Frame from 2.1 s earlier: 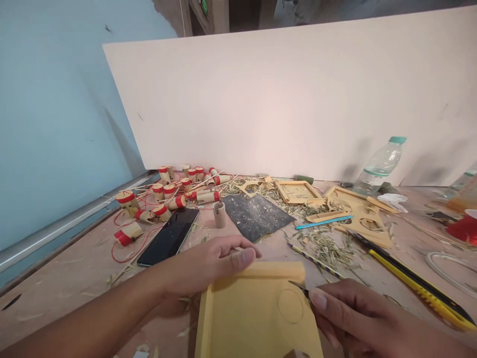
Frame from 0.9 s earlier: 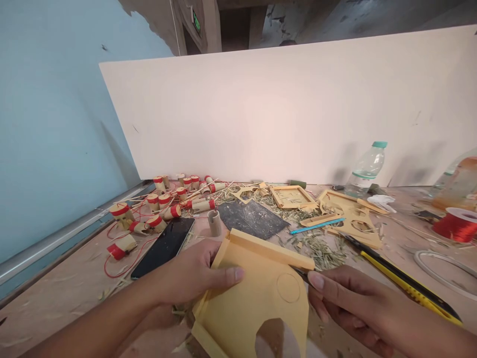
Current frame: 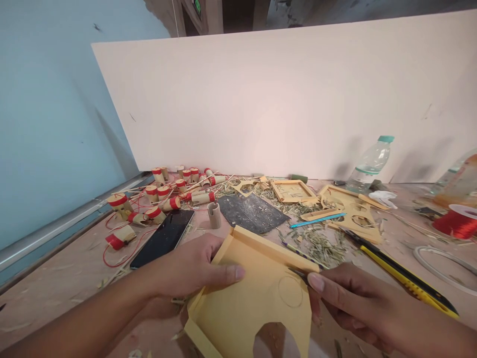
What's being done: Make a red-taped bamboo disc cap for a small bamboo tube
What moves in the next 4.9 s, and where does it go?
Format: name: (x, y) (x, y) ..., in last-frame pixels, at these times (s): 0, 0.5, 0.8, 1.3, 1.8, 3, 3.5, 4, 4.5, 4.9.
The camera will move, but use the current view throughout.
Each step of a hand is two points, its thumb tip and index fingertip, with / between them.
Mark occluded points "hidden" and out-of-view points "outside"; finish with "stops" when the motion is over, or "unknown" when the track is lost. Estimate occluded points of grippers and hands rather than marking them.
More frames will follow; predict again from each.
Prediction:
yellow paper sheet with folded edges: (253, 296) (254, 297) (253, 299) (253, 305) (253, 302) (255, 312) stops
small pink-handled scissors: (305, 276) (305, 277) (306, 279) (305, 290) (302, 285) hidden (303, 288) (295, 286) (297, 287) (299, 289)
left hand: (257, 280)/(259, 271) (257, 283)/(260, 274) (258, 287)/(258, 278) (256, 288)/(256, 291) (256, 296)/(257, 285) (257, 288)/(257, 295) (258, 290)/(261, 289) (260, 292)/(266, 288) (262, 295)/(267, 288) (262, 295)/(263, 291)
right hand: (307, 271)/(318, 320) (304, 274)/(315, 322) (303, 272)/(316, 321) (302, 291)/(333, 342) (290, 288)/(338, 331) unknown

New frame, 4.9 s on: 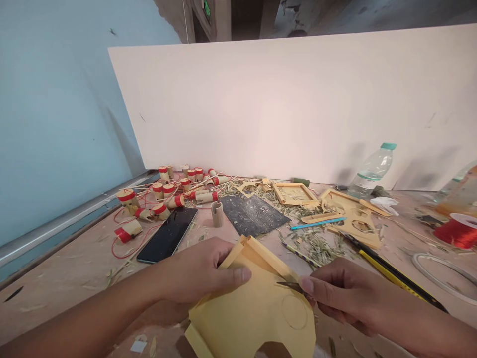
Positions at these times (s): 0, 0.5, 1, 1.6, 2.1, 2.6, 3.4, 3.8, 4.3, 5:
yellow paper sheet with folded edges: (253, 303) (252, 308) (258, 317) (261, 312) (265, 246) (263, 238) (283, 229) (281, 230) (281, 232) (289, 252)
small pink-handled scissors: (296, 286) (296, 292) (306, 307) (312, 310) (309, 262) (313, 264) (312, 254) (308, 257) (307, 259) (305, 281)
left hand: (261, 289)/(262, 287) (266, 286)/(267, 288) (272, 287)/(260, 301) (285, 281)/(256, 282) unknown
right hand: (292, 286)/(336, 314) (293, 291)/(323, 325) (305, 307)/(333, 340) (314, 319)/(345, 347) (310, 251)/(316, 291) (314, 251)/(313, 294) (315, 248)/(344, 292) (310, 251)/(341, 291) (305, 257)/(336, 293) (304, 275)/(329, 317)

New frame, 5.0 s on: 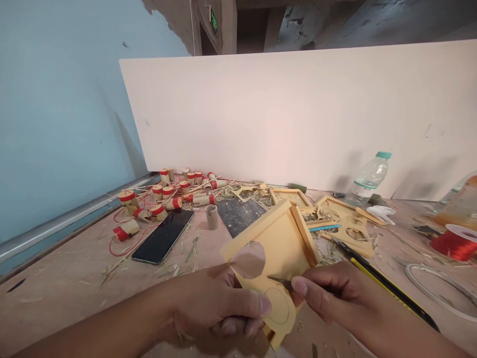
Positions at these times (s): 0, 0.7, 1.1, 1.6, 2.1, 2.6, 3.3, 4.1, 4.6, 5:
yellow paper sheet with folded edges: (276, 257) (275, 264) (276, 264) (280, 270) (279, 272) (280, 284) (281, 282) (280, 284) (288, 278) (281, 289)
small pink-handled scissors: (289, 285) (291, 268) (290, 273) (290, 275) (291, 270) (291, 279) (292, 273) (292, 277) (290, 276) (286, 276)
left hand: (274, 305)/(248, 336) (289, 281)/(286, 304) (281, 279)/(268, 304) (278, 273)/(265, 296) (286, 282)/(270, 312) (285, 289)/(257, 313) (283, 288)/(251, 309) (281, 292)/(247, 310) (283, 293)/(250, 313) (286, 295)/(247, 319)
right hand: (287, 279)/(311, 323) (287, 265)/(307, 308) (290, 266)/(314, 311) (289, 271)/(307, 313) (291, 264)/(303, 306) (288, 273)/(294, 314) (291, 267)/(299, 307) (289, 271)/(309, 316) (287, 272)/(302, 312) (286, 271)/(312, 319)

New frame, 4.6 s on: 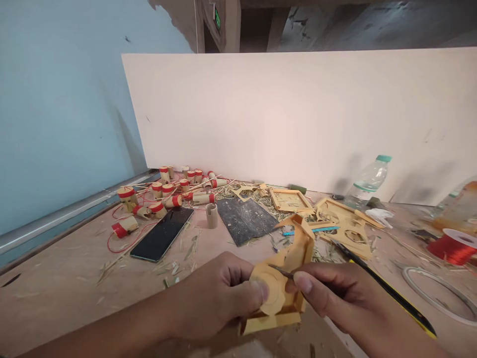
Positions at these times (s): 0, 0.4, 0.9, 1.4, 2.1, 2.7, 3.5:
yellow paper sheet with folded edges: (289, 278) (282, 289) (269, 295) (267, 304) (266, 311) (257, 294) (272, 255)
small pink-handled scissors: (291, 276) (287, 277) (286, 278) (285, 280) (283, 282) (298, 247) (321, 238)
yellow paper disc: hidden hidden hidden hidden hidden (268, 264) (223, 208)
left hand: (284, 293)/(250, 313) (287, 295)/(247, 319) (278, 296)/(247, 315) (274, 290)/(246, 318) (279, 302)/(238, 327) (277, 267)/(252, 285) (232, 209)/(227, 231)
right hand: (287, 272)/(302, 313) (287, 271)/(312, 319) (283, 269)/(298, 316) (283, 274)/(284, 315) (283, 274)/(289, 314) (277, 259)/(293, 264) (292, 233)/(319, 252)

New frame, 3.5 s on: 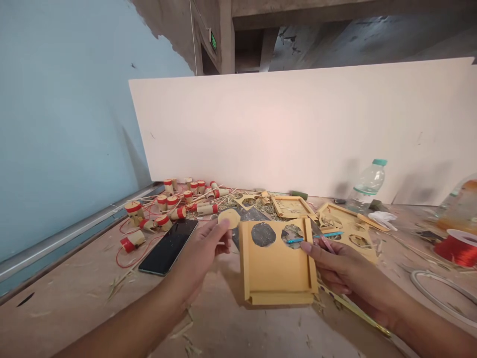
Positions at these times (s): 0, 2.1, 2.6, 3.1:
small pink-handled scissors: (325, 245) hidden hidden (312, 291)
yellow paper disc: (229, 219) (278, 291) (277, 295) (289, 321)
left hand: (237, 219)/(233, 241) (284, 280)/(293, 328) (284, 281)/(283, 327) (307, 323)/(275, 339)

